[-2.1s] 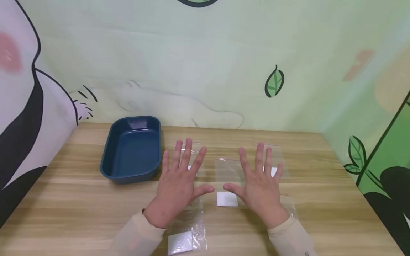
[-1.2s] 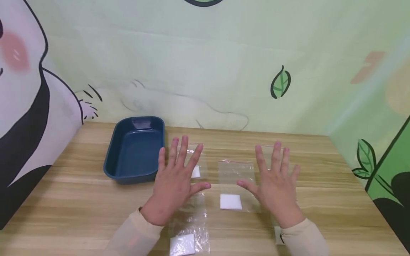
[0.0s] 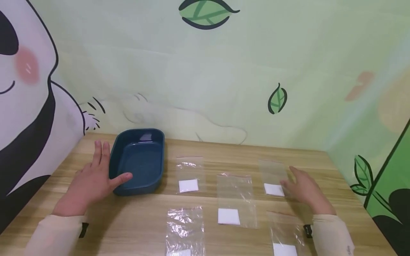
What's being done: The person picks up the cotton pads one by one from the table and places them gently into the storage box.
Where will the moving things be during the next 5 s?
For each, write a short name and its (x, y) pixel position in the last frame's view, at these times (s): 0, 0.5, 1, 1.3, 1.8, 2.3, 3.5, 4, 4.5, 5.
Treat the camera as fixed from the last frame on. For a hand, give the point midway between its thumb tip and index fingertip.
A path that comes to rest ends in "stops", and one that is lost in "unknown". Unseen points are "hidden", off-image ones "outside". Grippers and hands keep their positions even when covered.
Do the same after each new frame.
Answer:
clear zip bag with white cotton pad: (274, 178) (274, 178) (273, 178) (274, 178) (271, 173) (267, 176) (259, 182) (257, 183) (250, 176) (239, 175)
left hand: (125, 156) (126, 166) stops
right hand: (277, 170) (275, 176) (276, 176) (277, 175) (278, 169) (266, 175) (264, 172) (265, 170) (263, 165) (258, 163)

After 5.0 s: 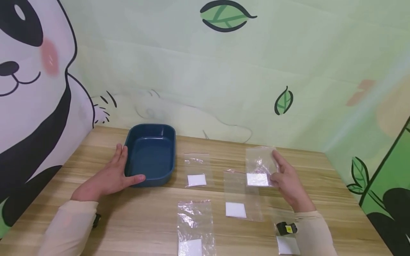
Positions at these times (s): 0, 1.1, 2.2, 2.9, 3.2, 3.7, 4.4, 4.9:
clear zip bag with white cotton pad: (261, 167) (227, 147) (193, 140) (176, 142) (168, 142) (157, 146) (152, 153) (148, 155)
right hand: (264, 161) (232, 141) (201, 134) (185, 135) (177, 135) (164, 139) (157, 146) (155, 147)

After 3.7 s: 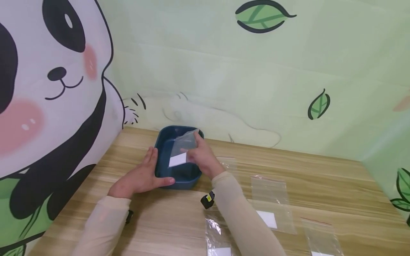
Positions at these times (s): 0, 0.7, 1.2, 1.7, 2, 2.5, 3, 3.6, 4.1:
clear zip bag with white cotton pad: (184, 149) (178, 155) (174, 157) stops
right hand: (190, 141) (183, 148) (181, 149) (182, 145) (184, 141) (206, 142) (243, 155) (282, 170) (310, 194)

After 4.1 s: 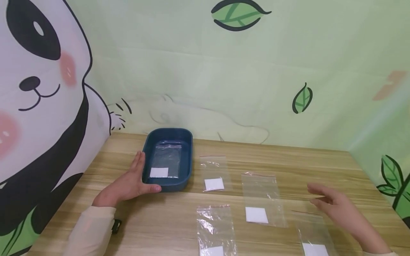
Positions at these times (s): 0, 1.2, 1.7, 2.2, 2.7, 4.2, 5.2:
clear zip bag with white cotton pad: (315, 235) (318, 232) (315, 223) (312, 218) (308, 226) (294, 193) (224, 162)
right hand: (298, 187) (305, 209) (306, 199) (308, 186) (293, 198) (283, 183) (224, 154)

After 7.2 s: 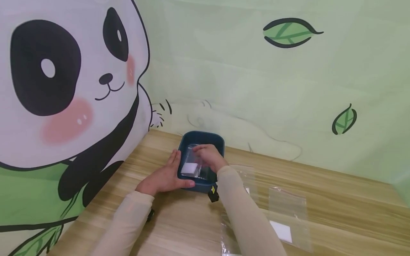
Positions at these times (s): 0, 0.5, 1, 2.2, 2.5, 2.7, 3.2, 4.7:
larger clear zip bag with white cotton pad: (289, 216) (289, 216) (289, 216) (289, 216) (289, 216) (289, 216) (289, 216) (300, 211)
right hand: (192, 150) (200, 153) (200, 152) (229, 154) (263, 171) (283, 180) (298, 198) (296, 192)

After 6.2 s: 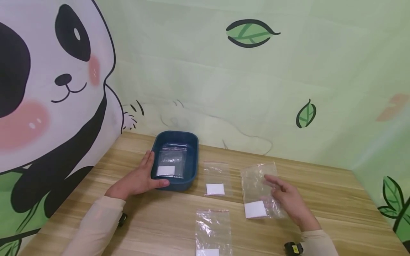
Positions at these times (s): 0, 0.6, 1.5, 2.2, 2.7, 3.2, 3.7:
larger clear zip bag with white cotton pad: (263, 191) (254, 176) (228, 156) (201, 150) (183, 150) (173, 152) (169, 158)
right hand: (261, 179) (258, 163) (238, 146) (213, 142) (196, 140) (184, 143) (181, 146)

